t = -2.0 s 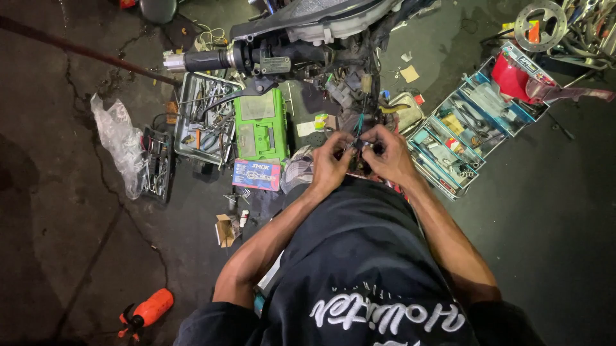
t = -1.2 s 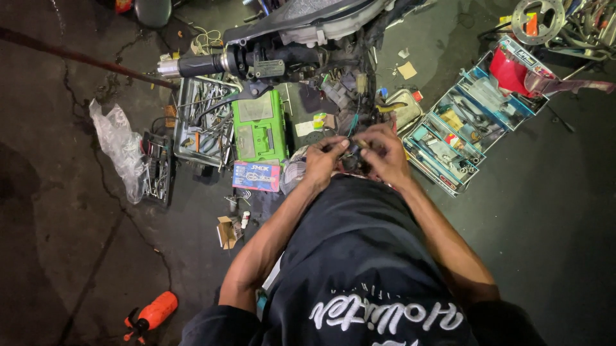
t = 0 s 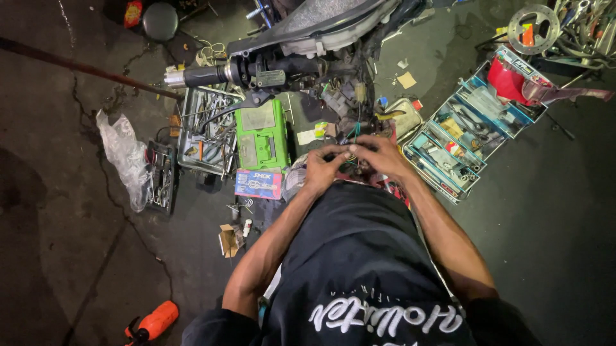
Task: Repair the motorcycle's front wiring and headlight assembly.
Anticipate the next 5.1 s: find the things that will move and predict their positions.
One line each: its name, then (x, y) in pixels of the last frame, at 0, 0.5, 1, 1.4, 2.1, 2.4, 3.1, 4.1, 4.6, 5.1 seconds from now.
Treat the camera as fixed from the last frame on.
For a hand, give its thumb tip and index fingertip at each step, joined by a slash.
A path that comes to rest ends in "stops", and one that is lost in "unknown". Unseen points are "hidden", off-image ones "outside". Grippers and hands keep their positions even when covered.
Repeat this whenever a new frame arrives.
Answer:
multicolored wire bundle: (354, 147) (357, 145) (352, 145) (350, 145) (344, 146) (339, 147) (343, 147) stops
black electrical tape roll: (348, 156) (343, 141) (341, 141) (343, 139) (348, 153) (346, 147) (340, 143) (341, 135) (335, 141) (351, 150)
left hand: (353, 151)/(350, 145) (343, 146)/(335, 130) (352, 161)/(341, 151) (349, 149)/(348, 149) (339, 151)/(343, 153) (336, 149)/(339, 150) (351, 148)/(349, 147) (345, 147)/(345, 147) stops
right hand: (352, 147)/(352, 142) (353, 143)/(351, 140) (351, 143)/(350, 139) (350, 141)/(350, 135) (352, 154)/(349, 136) (345, 149)/(345, 139) (351, 123)/(345, 129) (344, 128)/(346, 130) (354, 119)/(340, 124) (349, 140)/(350, 133)

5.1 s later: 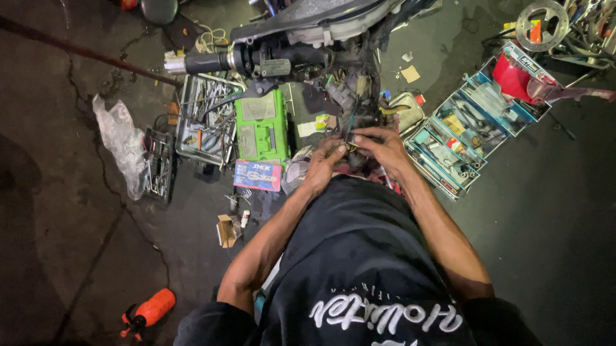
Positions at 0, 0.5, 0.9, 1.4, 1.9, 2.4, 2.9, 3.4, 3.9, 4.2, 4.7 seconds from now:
black electrical tape roll: (354, 147) (340, 136) (356, 148) (350, 140) (334, 132) (336, 129) (331, 132) (355, 153) (348, 151) (347, 152) hidden
left hand: (345, 145)/(347, 143) (351, 148)/(350, 146) (341, 146)/(345, 145) (349, 147)/(348, 145) (349, 131)/(337, 128) (348, 127)/(341, 118) (351, 131)/(345, 135) (348, 143)/(347, 136) (343, 135)/(343, 133) (337, 137)/(339, 141) (343, 138)/(345, 144)
right hand: (353, 138)/(354, 130) (340, 126)/(345, 129) (351, 145)/(358, 128) (359, 140)/(356, 127) (350, 132)/(351, 128) (347, 137)/(351, 130) (347, 136)/(349, 131) (348, 135)/(355, 131) (341, 152)/(349, 139) (343, 145)/(350, 154) (299, 343)/(303, 313)

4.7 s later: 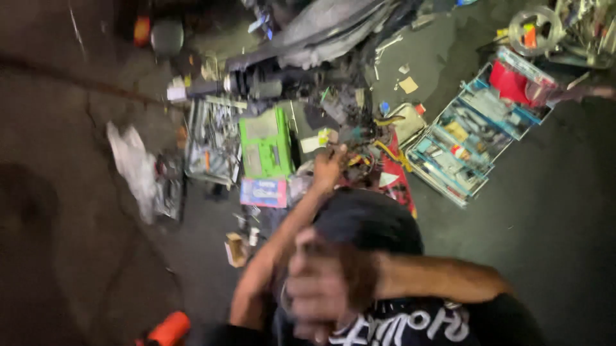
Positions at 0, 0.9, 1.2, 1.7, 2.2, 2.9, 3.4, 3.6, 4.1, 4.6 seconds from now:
multicolored wire bundle: (353, 152) (347, 151) (351, 150) (367, 145) (367, 148) stops
left hand: (345, 146)/(347, 152) (338, 143)/(337, 147) (348, 143)/(346, 144) (366, 139)/(363, 134) (369, 143)/(364, 136) (359, 145)/(354, 138) (365, 148)/(358, 138) (364, 140)/(363, 138) (361, 138)/(360, 134) (359, 137)/(358, 133)
right hand: (303, 339)/(308, 312) (362, 167)/(362, 150) (352, 173)/(358, 159) (370, 171)/(372, 163) (382, 166)/(383, 163) (387, 169)/(387, 164) (376, 174)/(379, 159) (378, 177)/(378, 158) (376, 185)/(374, 158) (390, 165)/(390, 150)

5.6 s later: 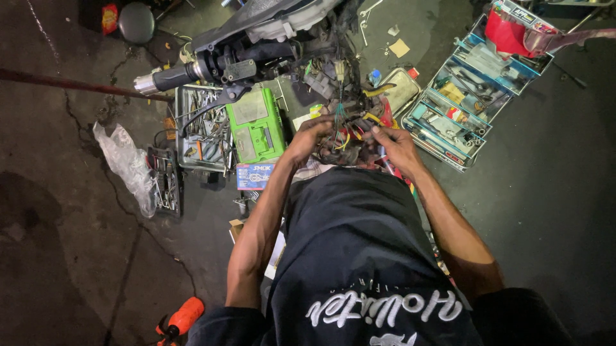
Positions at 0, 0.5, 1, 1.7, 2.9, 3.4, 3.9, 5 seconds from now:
multicolored wire bundle: (342, 131) (344, 133) (346, 129) (343, 133) (335, 134) (331, 132) (327, 129) (332, 131)
yellow-handled cutting pliers: (372, 105) (372, 105) (372, 105) (372, 105) (372, 105) (374, 102) (343, 96) (372, 93)
left hand: (328, 125)/(335, 121) (341, 139)/(338, 126) (344, 133)/(345, 124) (335, 125)/(337, 120) (333, 127)/(332, 121) (328, 126)/(329, 122) (322, 125)/(323, 124) (323, 131)/(327, 127)
right hand: (372, 127)/(367, 137) (355, 139)/(355, 130) (350, 131)/(351, 123) (352, 131)/(351, 124) (341, 147)/(344, 139) (374, 108)/(376, 88) (334, 99)/(343, 90) (384, 113)/(372, 86)

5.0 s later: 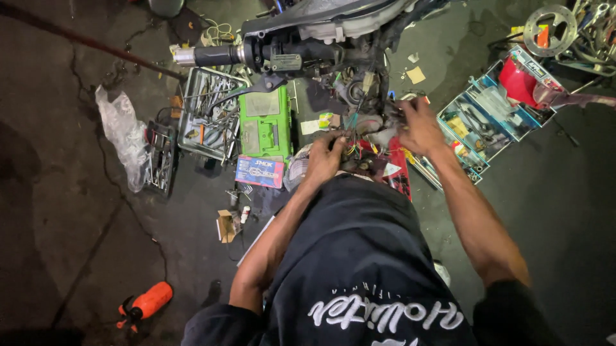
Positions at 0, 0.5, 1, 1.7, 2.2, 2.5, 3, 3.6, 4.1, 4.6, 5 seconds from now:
yellow-handled cutting pliers: (396, 111) (368, 142) (367, 141) (367, 141) (364, 141) (361, 142) (356, 138) (360, 139) (376, 130) (368, 142) (369, 142)
left hand: (343, 138)/(345, 135) (350, 141)/(353, 141) (349, 139)/(351, 147) (350, 141)/(350, 149) (349, 139)/(350, 148) (349, 138)/(349, 147) (346, 134)/(348, 144) (343, 135)/(346, 144) (350, 135)/(354, 145) stops
right hand: (401, 133)/(395, 105) (362, 150)/(367, 141) (360, 150)/(362, 138) (362, 151)/(361, 144) (360, 149)/(367, 153) (359, 150)/(368, 146) (354, 145)/(361, 141) (352, 147)/(356, 140) (370, 138)/(375, 137) (361, 151)/(365, 148) (361, 150)/(365, 146)

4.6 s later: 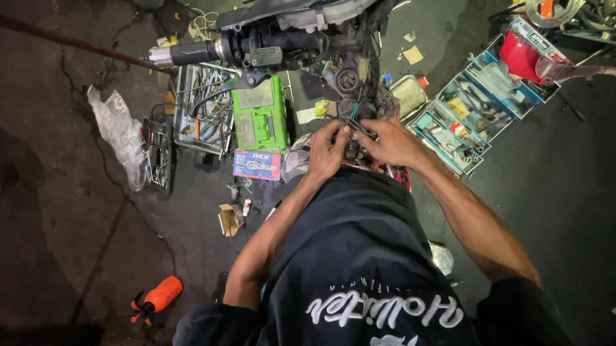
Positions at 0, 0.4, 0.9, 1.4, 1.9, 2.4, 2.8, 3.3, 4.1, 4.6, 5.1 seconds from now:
multicolored wire bundle: (351, 132) (352, 132) (352, 130) (350, 129) (348, 131) (348, 130) (353, 133) (337, 131) (336, 133) (340, 129) (342, 130)
yellow-handled cutting pliers: (363, 130) (363, 130) (362, 132) (361, 128) (357, 128) (357, 129) (377, 125) (393, 106) (386, 92) stops
left hand: (347, 126)/(350, 137) (348, 126)/(350, 135) (346, 126)/(349, 139) (345, 125)/(349, 135) (343, 125)/(347, 134) (343, 126)/(348, 132) (347, 128)/(354, 135) (329, 129)/(330, 124) (329, 131)/(329, 126) (333, 128)/(333, 123) (335, 129)/(334, 125)
right hand: (356, 139)/(360, 136) (356, 139)/(360, 134) (358, 143)/(363, 136) (356, 132)/(362, 126) (355, 132)/(356, 131) (353, 135)/(355, 128) (363, 135)/(370, 118) (382, 118)/(407, 95) (388, 91)/(396, 86) (400, 103)/(420, 77) (354, 135)/(354, 127)

